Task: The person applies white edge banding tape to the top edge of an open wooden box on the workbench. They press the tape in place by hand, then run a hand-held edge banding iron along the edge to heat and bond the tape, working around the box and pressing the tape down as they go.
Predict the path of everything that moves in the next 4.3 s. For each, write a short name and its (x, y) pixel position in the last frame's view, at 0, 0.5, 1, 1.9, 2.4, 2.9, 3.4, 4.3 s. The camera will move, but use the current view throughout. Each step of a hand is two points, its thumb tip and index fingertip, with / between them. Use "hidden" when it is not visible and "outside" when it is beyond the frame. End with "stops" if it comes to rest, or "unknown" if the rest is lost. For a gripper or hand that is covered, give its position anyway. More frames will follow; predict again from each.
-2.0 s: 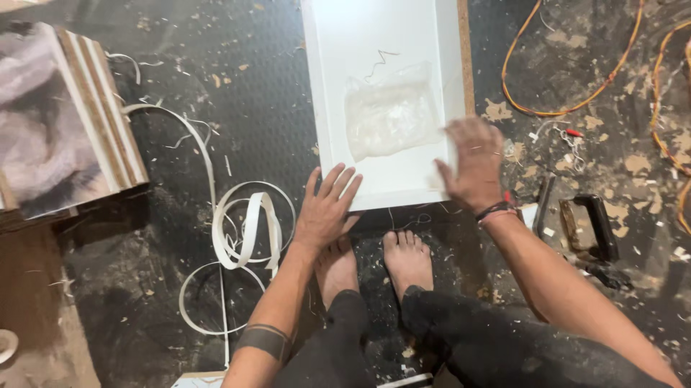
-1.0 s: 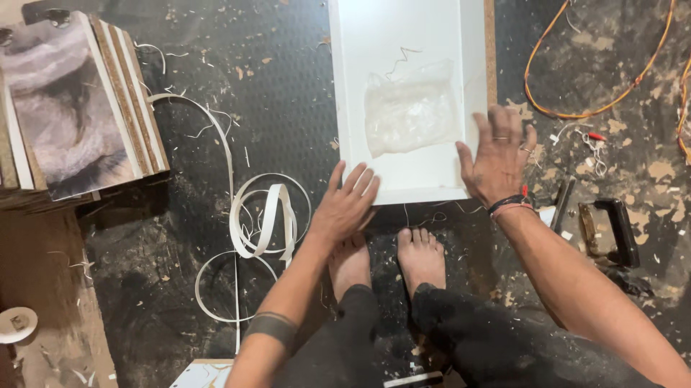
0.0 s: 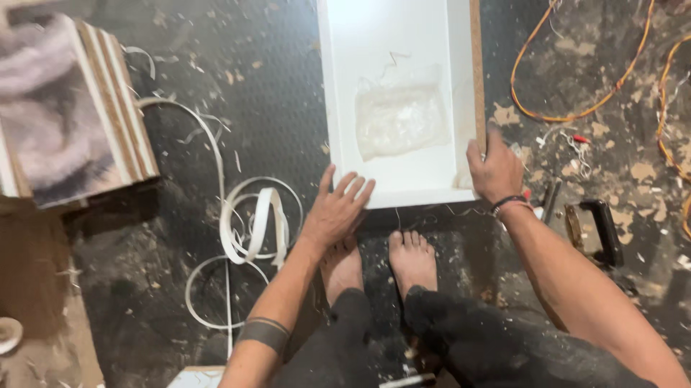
white open wooden box: (402, 88) (447, 66) (447, 107) (377, 95) (374, 96) (376, 96) (369, 101) (367, 123)
white edge banding tape: (257, 226) (257, 226) (257, 226) (257, 226) (257, 226) (225, 253) (171, 281) (224, 260)
left hand: (362, 209)/(370, 181) (279, 105)/(303, 70) (346, 167)/(350, 143) (310, 285)/(308, 268) (312, 261)/(318, 242) (203, 235)/(188, 224) outside (400, 205)/(402, 184)
right hand: (471, 146)/(488, 130) (360, 209)/(361, 201) (459, 191)/(453, 165) (416, 167)/(409, 152) (413, 168)/(406, 153) (412, 170)/(403, 156) (403, 179)/(396, 168) (424, 195)/(432, 168)

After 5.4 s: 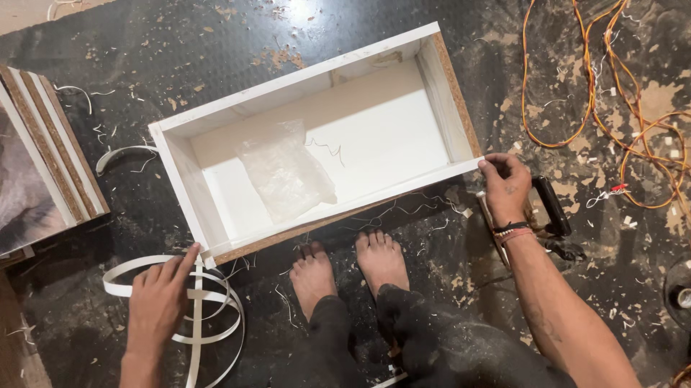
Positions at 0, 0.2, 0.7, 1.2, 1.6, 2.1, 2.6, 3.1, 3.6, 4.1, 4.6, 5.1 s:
white edge banding tape: (200, 286) (208, 283) (212, 268) (226, 260) (222, 260) (219, 258) (216, 258) (212, 257) (204, 260) (203, 264) (202, 268) (196, 268)
black-handled iron: (540, 210) (540, 210) (540, 210) (540, 210) (540, 210) (528, 216) (530, 182) (489, 167) (427, 176) (349, 195) (448, 173) (490, 163)
left hand: (181, 281)/(193, 245) (219, 274)/(205, 243) (397, 199)/(402, 185) (401, 199)/(399, 192) (401, 198)/(400, 191) (405, 193)/(402, 191) (406, 190)/(404, 188) (406, 190)/(404, 189) (387, 198)/(387, 195) (324, 219)/(322, 211) stops
right hand: (482, 161)/(485, 159) (483, 161)/(487, 159) (483, 161)/(486, 159) (482, 160)/(484, 159) (486, 162)/(491, 157) (545, 186)/(543, 195) (550, 143)/(544, 159) (488, 131)/(504, 131) (418, 146)/(437, 155) (342, 176)/(358, 177) (443, 145)/(450, 137) (488, 126)/(494, 123)

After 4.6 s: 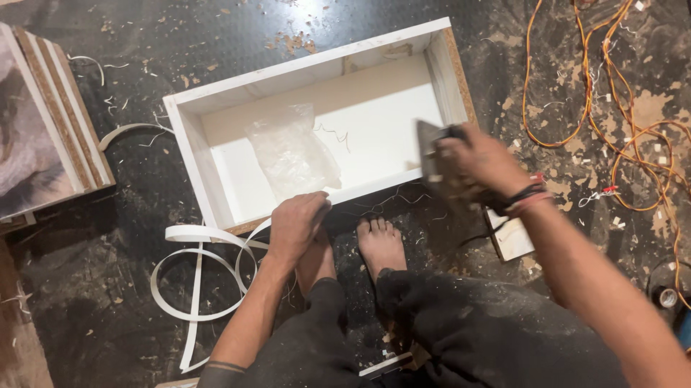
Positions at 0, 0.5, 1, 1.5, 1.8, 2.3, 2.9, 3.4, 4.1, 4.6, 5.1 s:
white edge banding tape: (212, 244) (208, 244) (212, 244) (209, 246) (206, 246) (201, 250) (168, 267) (157, 279) stops
black-handled iron: (448, 167) (489, 160) (352, 192) (440, 171) (506, 150) (401, 177) (295, 208) (258, 220) (227, 234) stops
left hand: (328, 207)/(325, 200) (331, 205)/(326, 204) (319, 211)/(319, 204) (319, 209)/(315, 207) (320, 210)/(315, 206) (320, 210)/(314, 209) (244, 231)/(237, 219) (209, 239)/(204, 232) (216, 235)/(210, 233) (219, 232)/(211, 233) (211, 228)/(205, 226)
right hand: (444, 140)/(451, 134) (487, 125)/(493, 123) (344, 174)/(357, 170) (436, 139)/(442, 134) (514, 115)/(520, 116) (393, 150)/(400, 153) (276, 188)/(291, 191) (232, 203)/(252, 203) (199, 215)/(220, 213) (199, 212)/(222, 210) (197, 209)/(223, 208)

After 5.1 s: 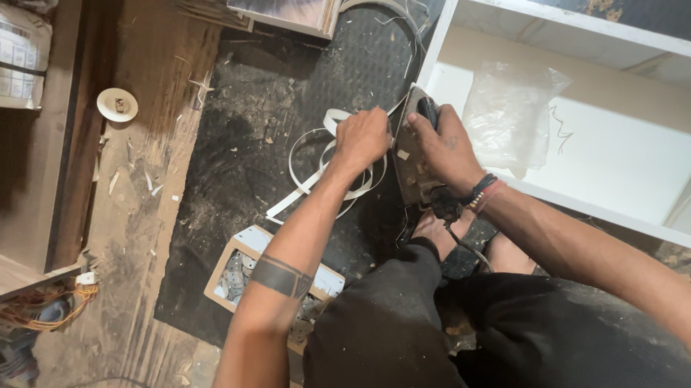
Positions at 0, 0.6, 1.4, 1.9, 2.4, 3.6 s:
white edge banding tape: (330, 153) (342, 161) (329, 180) stops
black-handled iron: (419, 149) (417, 150) (423, 150) (417, 149) (438, 159) (442, 163)
left hand: (386, 135)/(380, 129) (358, 144)/(358, 137) (382, 151)/(388, 143) (380, 151)/(386, 135) (389, 145)/(388, 136) (389, 195)/(382, 164)
right hand: (412, 114)/(426, 127) (411, 116)/(424, 128) (418, 120)/(433, 130) (408, 119)/(428, 125) (432, 133)/(449, 139) (435, 140)/(457, 142)

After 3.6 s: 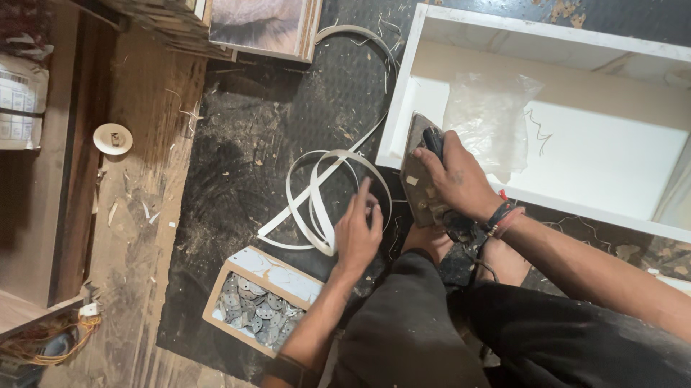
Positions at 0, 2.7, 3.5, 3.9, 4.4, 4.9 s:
black-handled iron: (426, 172) hidden (650, 235) outside (612, 229) outside
left hand: (378, 206)/(369, 177) (393, 110)/(394, 96) (466, 191)/(471, 178) (465, 189)/(470, 183) (461, 192)/(464, 184) (463, 190)/(464, 185)
right hand: (417, 151)/(440, 151) (388, 160)/(387, 158) (631, 203)/(631, 207) (681, 210)/(682, 205) (531, 185)/(545, 173) outside

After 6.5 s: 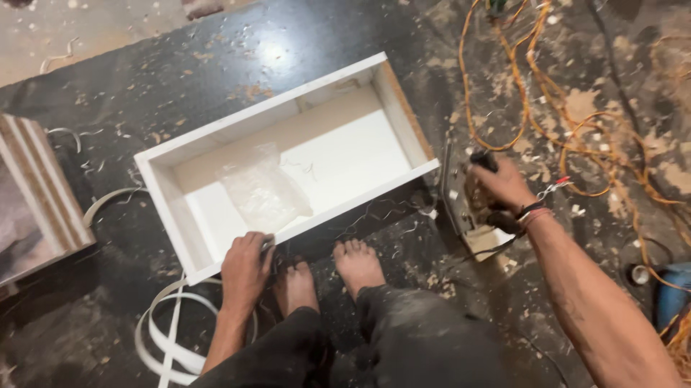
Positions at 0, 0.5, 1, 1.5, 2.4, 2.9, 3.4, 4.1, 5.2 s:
left hand: (272, 248)/(269, 239) (282, 238)/(272, 232) (293, 211)/(287, 212) (238, 224)/(222, 202) (242, 229)/(218, 199) (239, 235)/(217, 204) (321, 222)/(294, 187) (220, 233)/(197, 208) (236, 240)/(231, 226)
right hand: (470, 167)/(473, 172) (435, 157)/(442, 145) (285, 212)/(297, 213) (347, 184)/(361, 182) (365, 155)/(374, 126) (393, 127)/(416, 105) (296, 201)/(296, 178) (410, 108)/(419, 111) (380, 161)/(380, 137)

